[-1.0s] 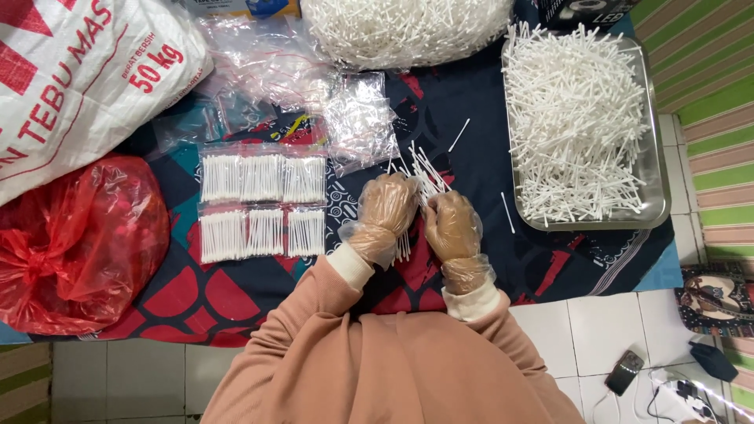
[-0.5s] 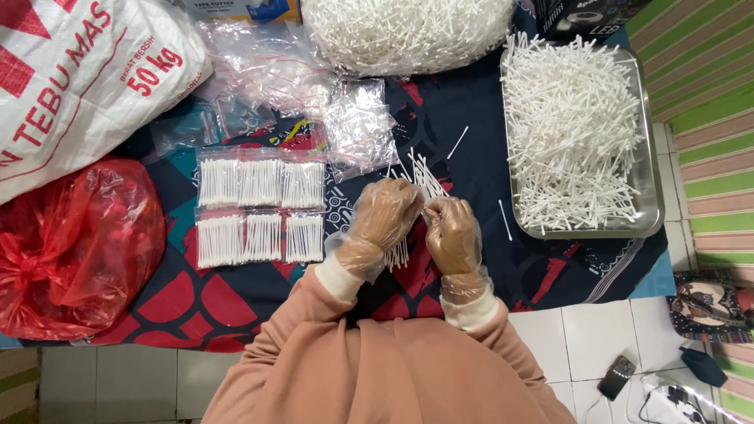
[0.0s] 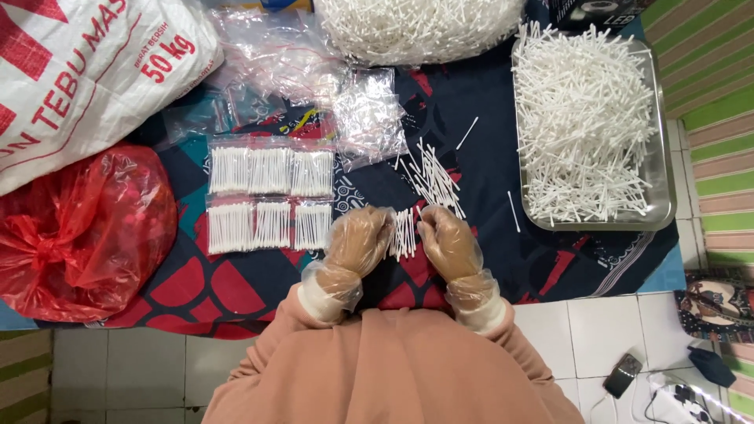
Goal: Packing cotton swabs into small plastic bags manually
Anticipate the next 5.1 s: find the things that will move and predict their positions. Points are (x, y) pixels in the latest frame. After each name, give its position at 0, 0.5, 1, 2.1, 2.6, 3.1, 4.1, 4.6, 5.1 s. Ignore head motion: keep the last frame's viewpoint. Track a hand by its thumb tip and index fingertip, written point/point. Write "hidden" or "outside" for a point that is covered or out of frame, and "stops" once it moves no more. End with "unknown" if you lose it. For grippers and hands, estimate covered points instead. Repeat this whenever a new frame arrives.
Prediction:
white cotton swab: hidden hidden hidden (438, 200) (426, 212) (407, 225) hidden hidden hidden
white cotton swab: hidden hidden hidden hidden hidden hidden (420, 184) (423, 195) (405, 216)
left hand: (391, 230)/(387, 226) (412, 208)/(408, 204) (416, 188)/(415, 189) (439, 193)/(437, 193) (419, 204)/(417, 205) (400, 242)/(390, 244) (408, 181)/(400, 188) (422, 208)/(411, 216) (392, 218)/(389, 218)
right hand: (419, 225)/(421, 221) (444, 216)/(444, 213) (436, 209)/(439, 197) (445, 206)/(441, 208) (427, 222)/(432, 213) (412, 221)/(412, 217) (424, 191)/(422, 183) (425, 195)/(428, 185) (413, 209)/(413, 197)

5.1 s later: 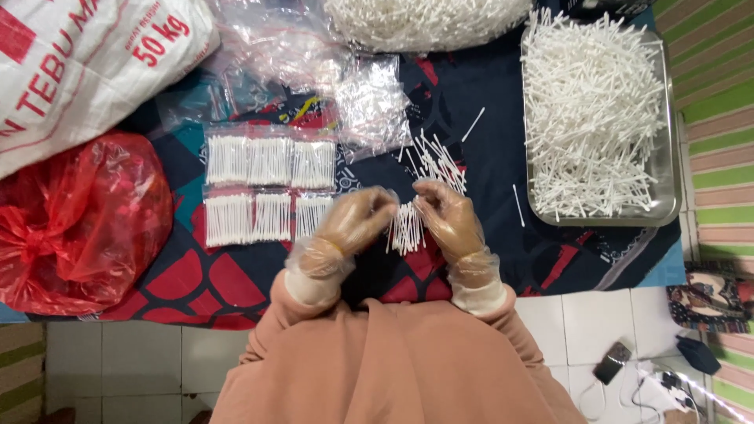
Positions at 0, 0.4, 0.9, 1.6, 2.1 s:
small clear plastic zip bag: hidden hidden (363, 96) (360, 109) (397, 180)
left hand: (395, 212)/(390, 211) (371, 183)/(369, 181) (374, 140)/(350, 118) (349, 129)/(354, 116) (383, 174)/(388, 172)
right hand: (415, 201)/(415, 188) (413, 205)/(413, 195) (382, 128)/(382, 113) (378, 112)/(371, 98) (422, 186)/(420, 184)

